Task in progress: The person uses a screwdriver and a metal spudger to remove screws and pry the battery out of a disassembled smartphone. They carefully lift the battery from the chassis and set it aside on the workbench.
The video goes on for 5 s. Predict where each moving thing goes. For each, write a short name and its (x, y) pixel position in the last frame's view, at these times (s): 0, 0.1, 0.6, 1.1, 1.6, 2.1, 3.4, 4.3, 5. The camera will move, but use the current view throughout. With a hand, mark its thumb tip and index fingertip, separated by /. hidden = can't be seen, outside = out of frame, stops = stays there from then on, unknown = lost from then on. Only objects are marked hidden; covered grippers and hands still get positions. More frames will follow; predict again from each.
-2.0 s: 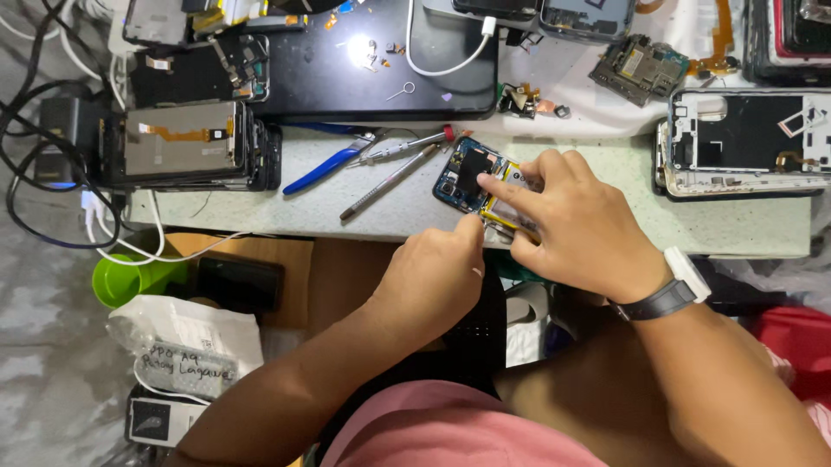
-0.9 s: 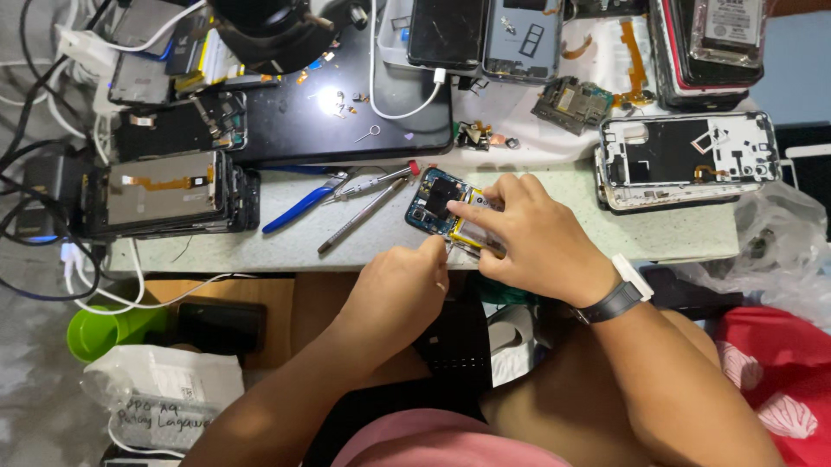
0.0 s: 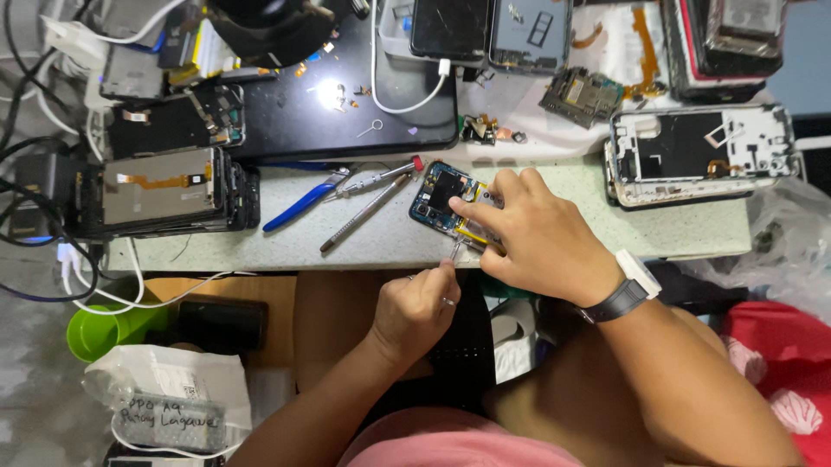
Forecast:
thin metal spudger: (453, 256) (450, 255) (462, 243) (463, 255) (462, 249) (467, 254) (488, 270) (477, 254) (475, 261)
left hand: (453, 278)/(451, 273) (448, 278)/(443, 278) (453, 263)/(445, 259) (462, 278)/(458, 274) (456, 268)/(449, 273) (457, 277)/(452, 272) (487, 290)/(480, 295) (464, 271)/(456, 260) (477, 279)/(467, 290)
right hand: (491, 253)/(455, 207) (488, 251)/(455, 207) (487, 244)/(474, 206) (494, 246)/(486, 212) (512, 267)/(481, 207) (503, 272)/(505, 201) (510, 271)/(505, 214) (495, 264)/(499, 216) (499, 260)/(495, 221)

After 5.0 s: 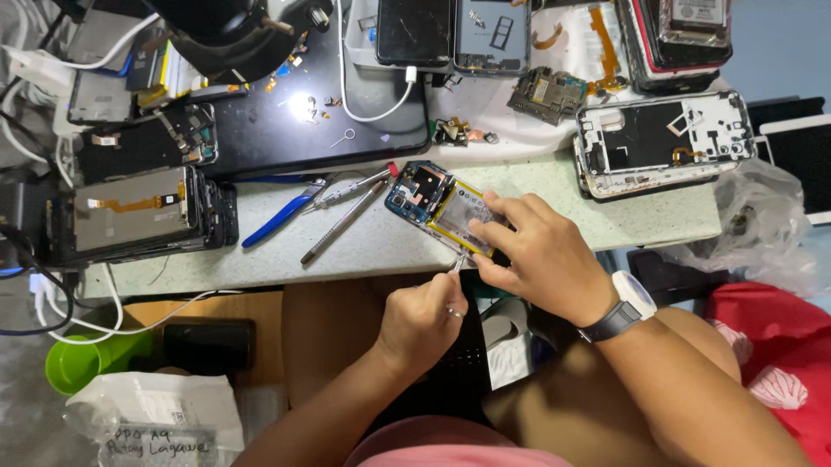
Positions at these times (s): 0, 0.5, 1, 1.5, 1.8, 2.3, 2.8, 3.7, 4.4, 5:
thin metal spudger: (458, 265) (447, 256) (441, 257) stops
left hand: (461, 283)/(452, 294) (438, 277)/(433, 274) (439, 276)/(431, 266) (434, 274)/(425, 275) (429, 275)/(422, 274) (439, 271)/(430, 273) (443, 280)/(439, 285) (432, 270)/(426, 271) (440, 282)/(439, 268) (430, 276)/(425, 275)
right hand: (482, 262)/(474, 223) (480, 256)/(474, 220) (478, 266)/(483, 224) (461, 252)/(454, 217) (461, 250)/(457, 217) (459, 250)/(463, 225) (461, 248)/(456, 222) (462, 249)/(447, 214) stops

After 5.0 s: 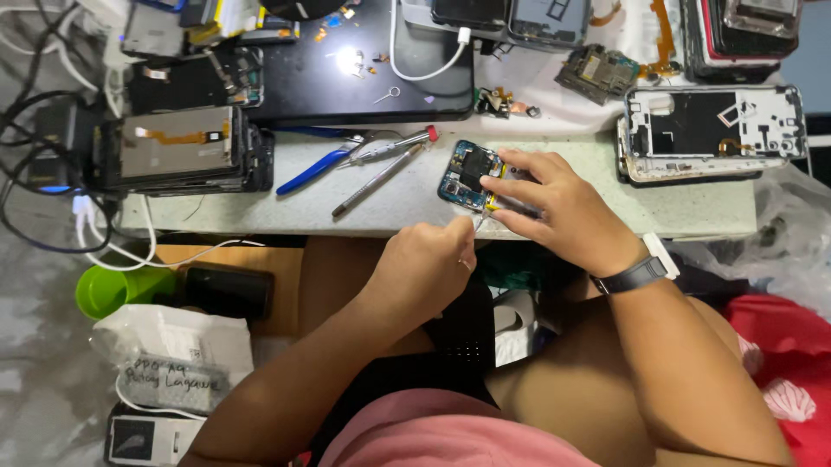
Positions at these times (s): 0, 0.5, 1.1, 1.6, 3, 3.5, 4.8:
thin metal spudger: (478, 224) (482, 228) (491, 230) (491, 231) (491, 231) (490, 235) (489, 240)
left hand: (465, 245)/(460, 244) (471, 243)/(467, 243) (486, 256)/(480, 256) (488, 258)/(486, 249) (485, 258)/(477, 258) (485, 256)/(482, 250) (483, 264)/(477, 263)
right hand: (500, 219)/(488, 184) (515, 240)/(506, 171) (516, 230)/(510, 180) (514, 229)/(510, 183) (510, 235)/(508, 173) (510, 234)/(507, 172) (513, 248)/(506, 182)

